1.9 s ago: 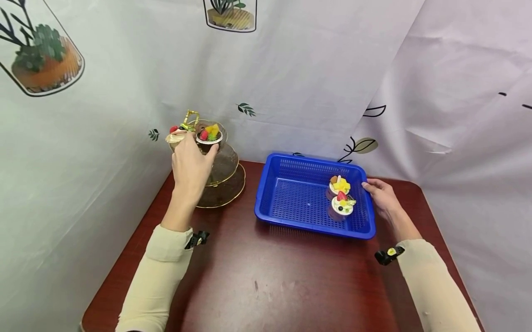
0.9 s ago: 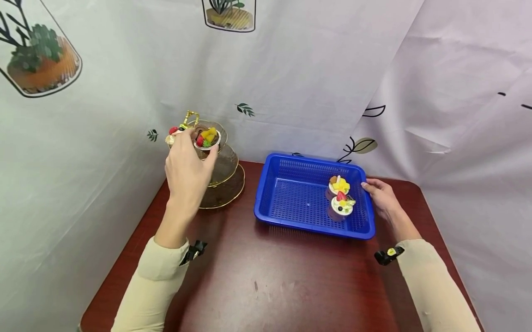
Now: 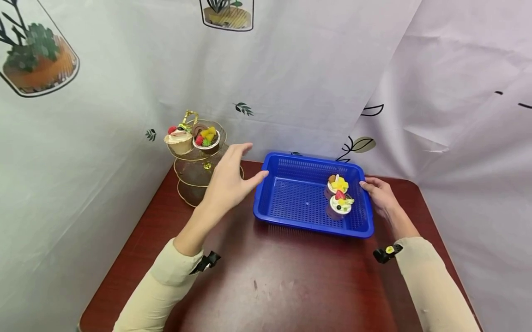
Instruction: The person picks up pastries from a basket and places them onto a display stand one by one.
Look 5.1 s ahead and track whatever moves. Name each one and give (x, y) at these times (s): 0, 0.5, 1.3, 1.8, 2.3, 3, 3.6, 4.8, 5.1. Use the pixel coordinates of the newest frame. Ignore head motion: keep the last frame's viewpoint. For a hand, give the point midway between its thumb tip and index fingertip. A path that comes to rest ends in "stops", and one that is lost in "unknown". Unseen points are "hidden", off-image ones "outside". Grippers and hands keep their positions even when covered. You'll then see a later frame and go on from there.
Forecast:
left hand: (256, 158) (282, 171) (318, 189) (327, 202) (330, 203) (338, 205) stops

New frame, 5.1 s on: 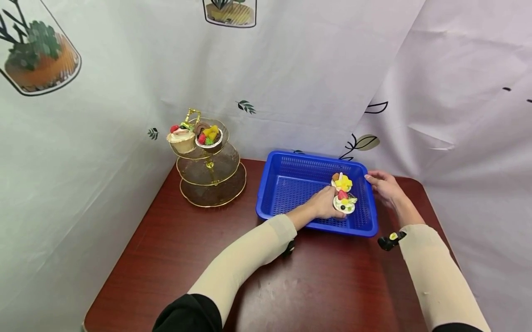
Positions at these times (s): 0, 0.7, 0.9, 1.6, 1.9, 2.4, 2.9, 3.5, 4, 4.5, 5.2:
white-topped cupcake with strawberry and blueberry: (344, 203) (344, 204) (344, 204) (344, 205) (345, 204) (344, 206) (344, 206) (345, 205) (344, 203) (341, 199) (334, 196)
left hand: (341, 207) (342, 207) (343, 207) (343, 208) (342, 208) (343, 208) (342, 208) (343, 208) (342, 207) (339, 202) (331, 200)

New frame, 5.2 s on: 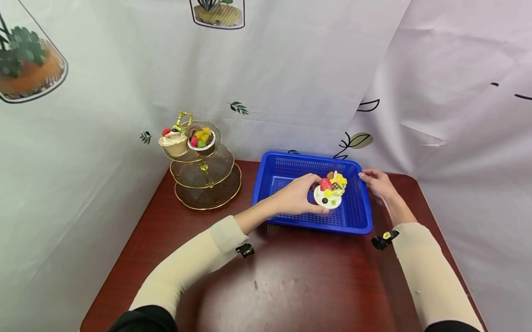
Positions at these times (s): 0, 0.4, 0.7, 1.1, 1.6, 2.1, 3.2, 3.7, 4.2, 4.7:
white-topped cupcake with strawberry and blueberry: (327, 195) (322, 194) (310, 191) (284, 180) (259, 165) (247, 167) (213, 178) (198, 181) (188, 181) (181, 178)
left hand: (325, 199) (318, 199) (306, 193) (279, 180) (253, 165) (241, 167) (205, 178) (189, 182) (179, 182) (171, 178)

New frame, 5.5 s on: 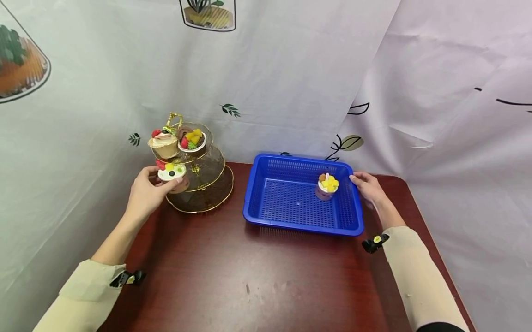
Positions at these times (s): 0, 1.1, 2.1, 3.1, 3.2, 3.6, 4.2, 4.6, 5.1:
white-topped cupcake with strawberry and blueberry: (173, 175) (173, 168) (174, 164) (175, 166) stops
left hand: (162, 173) (162, 164) (165, 162) (164, 166) (163, 167) (158, 171) (169, 180) (185, 181) (224, 175)

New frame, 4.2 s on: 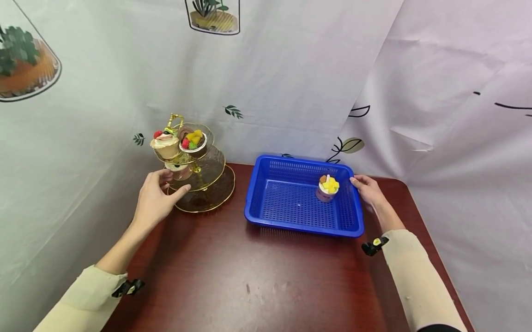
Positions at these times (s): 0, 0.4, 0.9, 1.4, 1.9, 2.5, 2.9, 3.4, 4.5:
left hand: (172, 180) (189, 181) (227, 176) (254, 166) (275, 168) (297, 175) (313, 181) (323, 183) (325, 185)

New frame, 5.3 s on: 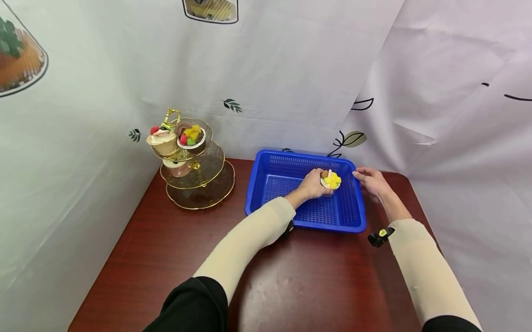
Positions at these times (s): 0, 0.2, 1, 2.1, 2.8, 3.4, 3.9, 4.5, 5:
cupcake with yellow mango topping: (331, 181) (331, 181) (333, 184) (334, 180) (308, 180) (262, 171) (223, 170) (207, 170) (205, 170)
left hand: (327, 183) (327, 183) (329, 186) (329, 180) (303, 179) (256, 172) (214, 172) (198, 171) (194, 171)

